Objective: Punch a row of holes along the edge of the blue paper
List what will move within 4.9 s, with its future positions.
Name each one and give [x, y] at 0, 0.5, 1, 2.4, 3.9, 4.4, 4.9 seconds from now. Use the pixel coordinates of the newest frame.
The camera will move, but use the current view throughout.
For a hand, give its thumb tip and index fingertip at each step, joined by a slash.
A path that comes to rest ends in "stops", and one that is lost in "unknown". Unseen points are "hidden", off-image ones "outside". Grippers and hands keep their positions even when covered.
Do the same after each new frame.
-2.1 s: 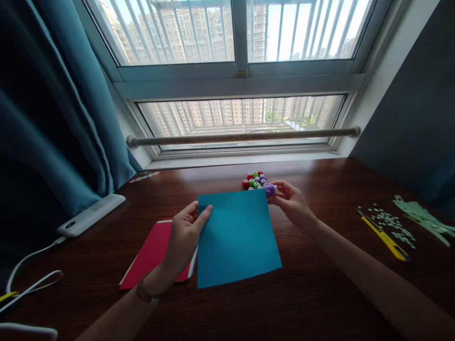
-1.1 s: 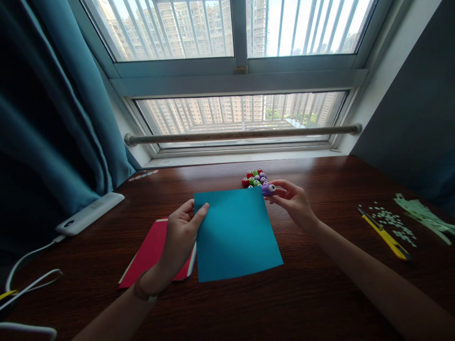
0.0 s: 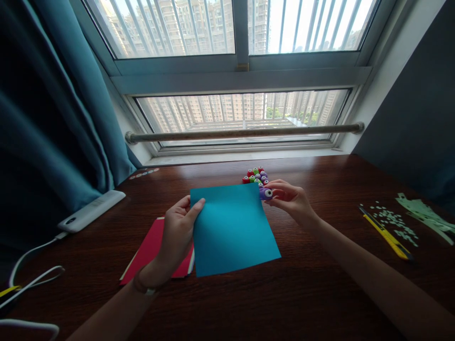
blue square paper sheet: [233, 228] [233, 230] [240, 236] hidden [262, 276] stops
purple craft hole punch: [266, 194] [263, 199] [265, 197] [277, 232] hidden hidden [294, 214]
left hand: [207, 201]/[206, 198] [207, 202]/[206, 198] [214, 208]/[213, 205] unknown
right hand: [269, 203]/[266, 188] [268, 209]/[263, 194] [271, 206]/[266, 190] [282, 239]/[278, 229] [288, 242]/[278, 231] [286, 241]/[277, 234] [296, 219]/[293, 209]

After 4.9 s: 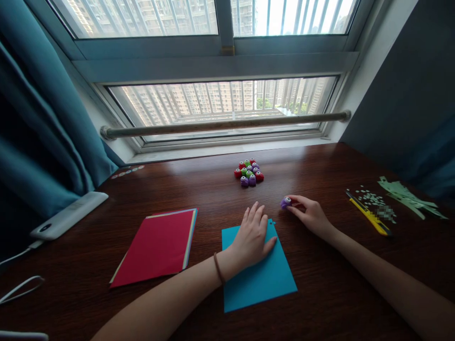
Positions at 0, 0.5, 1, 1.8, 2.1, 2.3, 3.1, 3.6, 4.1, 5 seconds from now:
purple craft hole punch: [286, 203] [305, 166] stops
left hand: [276, 238]/[270, 218] [273, 233]/[268, 224] [265, 225]/[266, 226] [260, 224]/[263, 219] [268, 223]/[269, 216] [276, 223]/[273, 227] [271, 235]/[266, 233] [277, 239]/[277, 230] [277, 239]/[279, 232] [276, 232]/[277, 221]
right hand: [288, 207]/[285, 199] [304, 169]/[306, 165] [303, 169]/[309, 159] [276, 223]/[277, 223] [275, 214]/[277, 213] [275, 215]/[276, 211] [293, 227]/[276, 214] [289, 229]/[278, 216] [282, 230]/[272, 216] [279, 215]/[272, 213]

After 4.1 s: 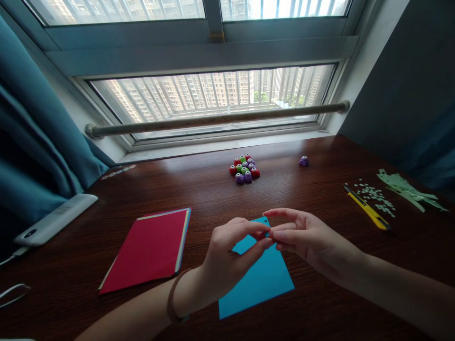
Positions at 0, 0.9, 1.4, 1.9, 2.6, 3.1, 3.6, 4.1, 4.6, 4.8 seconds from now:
tiny blue paper cutout: [267, 234] [264, 222] [281, 214] hidden hidden hidden [377, 182] hidden hidden hidden
left hand: [270, 241]/[272, 234] [270, 232]/[271, 220] [267, 238]/[266, 243] [272, 249]/[266, 253] [271, 252]/[266, 255] stops
right hand: [275, 232]/[265, 215] [273, 215]/[266, 212] [292, 205]/[285, 207] [385, 181]/[379, 177] unknown

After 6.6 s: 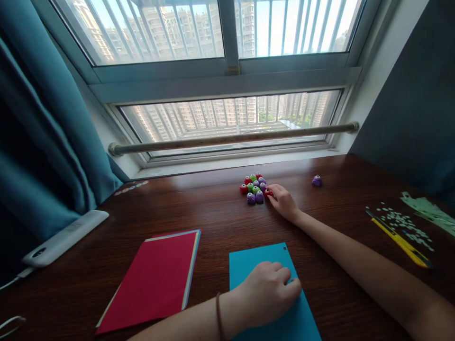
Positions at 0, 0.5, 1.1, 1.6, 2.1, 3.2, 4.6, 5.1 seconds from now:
blue square paper sheet: [270, 298] [270, 298] [270, 298] [270, 298] [270, 292] [274, 285] stops
red craft hole punch: [269, 192] [271, 191] [271, 192] [271, 194] [271, 192] [297, 227] [291, 237] [289, 242]
left hand: [293, 294]/[289, 293] [294, 293]/[289, 292] [294, 290]/[288, 291] [271, 275]/[255, 245] [269, 274]/[259, 250] [270, 252]/[267, 238] [266, 234]/[268, 233] [267, 237]/[269, 236]
right hand: [270, 195]/[265, 190] [269, 194]/[268, 187] [268, 196]/[266, 188] [268, 196]/[265, 189] [269, 196]/[266, 188] [300, 226]/[297, 221] [294, 240]/[289, 231] [292, 248]/[287, 237]

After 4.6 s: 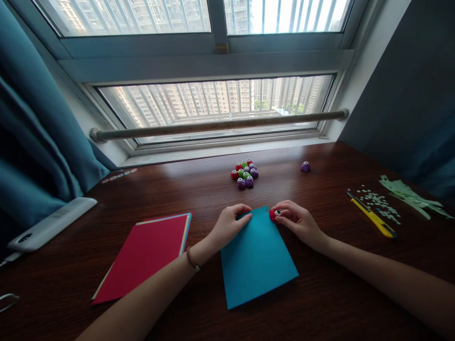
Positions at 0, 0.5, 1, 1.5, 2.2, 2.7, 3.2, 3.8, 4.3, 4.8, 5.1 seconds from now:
red craft hole punch: [274, 215] [273, 220] stops
left hand: [253, 214]/[254, 213] [253, 217]/[256, 216] [255, 222]/[255, 215] [268, 246]/[260, 222] [270, 246]/[262, 223] [269, 244]/[263, 221] [270, 245]/[268, 221] [270, 246]/[269, 221] [270, 245]/[269, 222] [270, 243]/[269, 222] [270, 241]/[273, 219]
right hand: [277, 218]/[274, 211] [276, 225]/[272, 216] [275, 227]/[271, 219] [275, 227]/[271, 222] [275, 232]/[270, 217] [275, 229]/[273, 212] [275, 228]/[273, 213] stops

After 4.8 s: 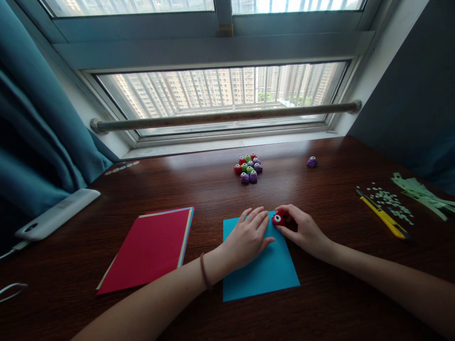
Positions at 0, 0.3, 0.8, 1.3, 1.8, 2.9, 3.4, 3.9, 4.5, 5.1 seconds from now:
blue square paper sheet: [259, 254] [259, 254] [259, 254] [259, 254] [259, 254] [259, 254] [259, 254] [259, 256] [288, 260] [274, 262]
red craft hole punch: [278, 219] [278, 219] [278, 223] hidden hidden [277, 221] [287, 204] [309, 179] [312, 172] [313, 170]
left hand: [275, 240]/[273, 219] [274, 238]/[278, 216] [275, 241]/[283, 217] [277, 237]/[285, 218] [287, 241]/[283, 217] [289, 242]/[278, 205] [285, 239]/[274, 205] [276, 225]/[276, 219] [268, 215]/[272, 214] [275, 219]/[280, 220]
right hand: [280, 225]/[276, 213] [280, 225]/[277, 213] [276, 234]/[272, 219] [276, 233]/[271, 216] [276, 236]/[271, 214] [280, 227]/[271, 213] [288, 208]/[284, 199] [306, 182]/[308, 177] [311, 179]/[314, 167] [290, 226]/[283, 225]

